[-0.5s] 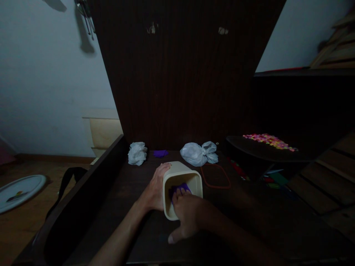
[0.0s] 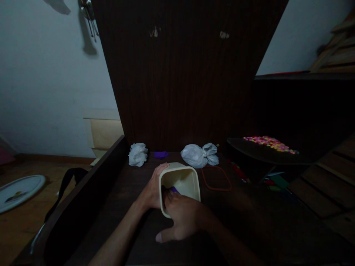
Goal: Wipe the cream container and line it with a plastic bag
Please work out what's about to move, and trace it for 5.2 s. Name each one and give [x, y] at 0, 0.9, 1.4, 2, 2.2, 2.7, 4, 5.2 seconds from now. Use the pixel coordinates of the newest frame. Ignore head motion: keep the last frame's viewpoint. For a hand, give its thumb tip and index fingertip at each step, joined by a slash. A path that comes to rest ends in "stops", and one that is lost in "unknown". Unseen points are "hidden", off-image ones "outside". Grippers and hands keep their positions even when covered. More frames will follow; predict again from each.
purple wiping cloth: [173, 192] [178, 186] [173, 192] [176, 205] [181, 199] [174, 185] [178, 187] [179, 190]
right hand: [157, 245]/[158, 198] [161, 241]/[166, 192] [154, 245]/[153, 195] [174, 219]/[167, 206] [177, 220]/[174, 201] [167, 236]/[163, 197] [172, 239]/[168, 194] [163, 245]/[169, 195]

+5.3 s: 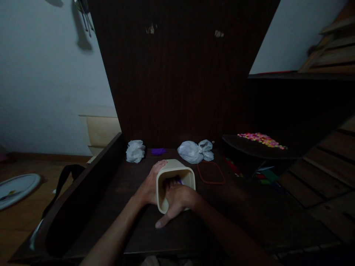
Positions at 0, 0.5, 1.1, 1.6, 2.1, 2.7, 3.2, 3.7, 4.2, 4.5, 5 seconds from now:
cream plastic container: [175, 185] [173, 183] [172, 178] [168, 180] [174, 180] [175, 182] [173, 180] [175, 182] stops
purple wiping cloth: [176, 181] [166, 195] [173, 190] [180, 185] [183, 187] [175, 191] [164, 202] [167, 195] [169, 190] [170, 187] [182, 196]
left hand: [172, 204]/[166, 166] [170, 193]/[164, 165] [168, 195]/[157, 166] [164, 197]/[160, 162] [170, 194]/[166, 163] [171, 196]/[165, 166] [169, 194]/[163, 165] [172, 199]/[164, 166] [173, 200]/[167, 168] [171, 199]/[166, 167] [171, 196]/[166, 164]
right hand: [158, 231]/[163, 186] [148, 218]/[156, 192] [171, 203]/[166, 198] [178, 198]/[177, 193] [185, 199]/[182, 201] [171, 232]/[169, 194] [159, 236]/[156, 201] [156, 223]/[160, 198] [160, 225]/[164, 187] [162, 224]/[169, 182] [175, 237]/[179, 195]

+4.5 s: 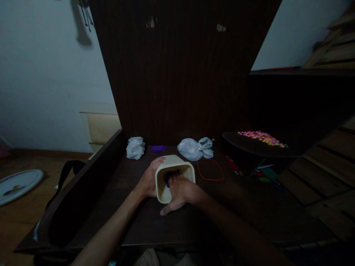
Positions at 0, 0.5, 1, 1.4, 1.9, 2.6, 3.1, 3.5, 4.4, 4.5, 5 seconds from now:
purple wiping cloth: [169, 183] [181, 191] [170, 182] [174, 185] [180, 190] [180, 192] [180, 192] [172, 178] [173, 194] [169, 188] [174, 180]
right hand: [161, 218]/[168, 178] [173, 230]/[178, 190] [153, 223]/[158, 189] [159, 216]/[163, 178] [176, 231]/[174, 191] [164, 217]/[162, 180] [179, 238]/[174, 193] [161, 226]/[161, 182] [177, 252]/[167, 194] [171, 243]/[162, 191] [177, 217]/[173, 183]

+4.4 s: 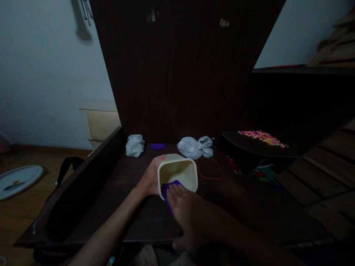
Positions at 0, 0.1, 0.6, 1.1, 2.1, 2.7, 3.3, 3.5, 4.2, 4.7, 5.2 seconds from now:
purple wiping cloth: [171, 192] [168, 186] [173, 178] [171, 192] [176, 178] [195, 179] [186, 181] [184, 176] [182, 185] [180, 193] [174, 181]
left hand: [172, 191]/[168, 160] [172, 190]/[167, 160] [172, 192]/[168, 162] [173, 191]/[169, 160] [172, 193]/[171, 164] [175, 192]/[172, 161] [176, 197]/[173, 164] [176, 198]/[173, 164] [174, 197]/[172, 165] [174, 198]/[170, 163] [172, 193]/[167, 163]
right hand: [175, 249]/[166, 192] [169, 240]/[161, 189] [175, 214]/[172, 181] [171, 248]/[166, 192] [171, 215]/[169, 178] [187, 226]/[185, 183] [170, 215]/[181, 178] [171, 204]/[183, 182] [167, 192]/[169, 191] [168, 236]/[170, 196] [162, 218]/[162, 186]

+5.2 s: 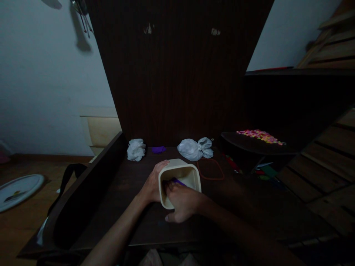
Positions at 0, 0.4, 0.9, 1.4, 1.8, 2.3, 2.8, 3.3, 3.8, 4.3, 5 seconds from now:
cream plastic container: [179, 183] [177, 182] [175, 173] [172, 175] [175, 175] [179, 177] [181, 179] [179, 178] [179, 179] stops
purple wiping cloth: [176, 183] [176, 194] [186, 178] [185, 167] [187, 172] [187, 177] [187, 182] [175, 199] hidden hidden [185, 190]
left hand: [174, 195]/[169, 166] [173, 192]/[166, 164] [164, 189]/[158, 161] [167, 191]/[167, 158] [171, 192]/[169, 158] [174, 193]/[171, 160] [176, 196]/[173, 164] stops
right hand: [166, 221]/[165, 188] [172, 204]/[168, 199] [183, 188]/[180, 188] [184, 182]/[184, 185] [188, 183]/[187, 183] [189, 191]/[187, 187] [189, 205]/[182, 188] [179, 226]/[169, 197] unknown

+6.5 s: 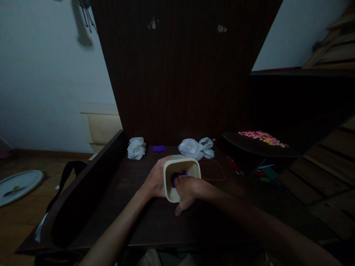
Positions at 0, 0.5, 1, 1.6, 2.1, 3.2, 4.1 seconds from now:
purple wiping cloth: [177, 179] [185, 192] [183, 185] [180, 178] [189, 190] [188, 189] [173, 183]
left hand: [178, 195]/[175, 161] [179, 192]/[176, 161] [181, 192]/[176, 162] [180, 192]/[177, 161] [180, 192]/[177, 161] [180, 192]/[177, 161] [172, 186]/[165, 161]
right hand: [180, 218]/[175, 185] [188, 243]/[178, 194] unknown

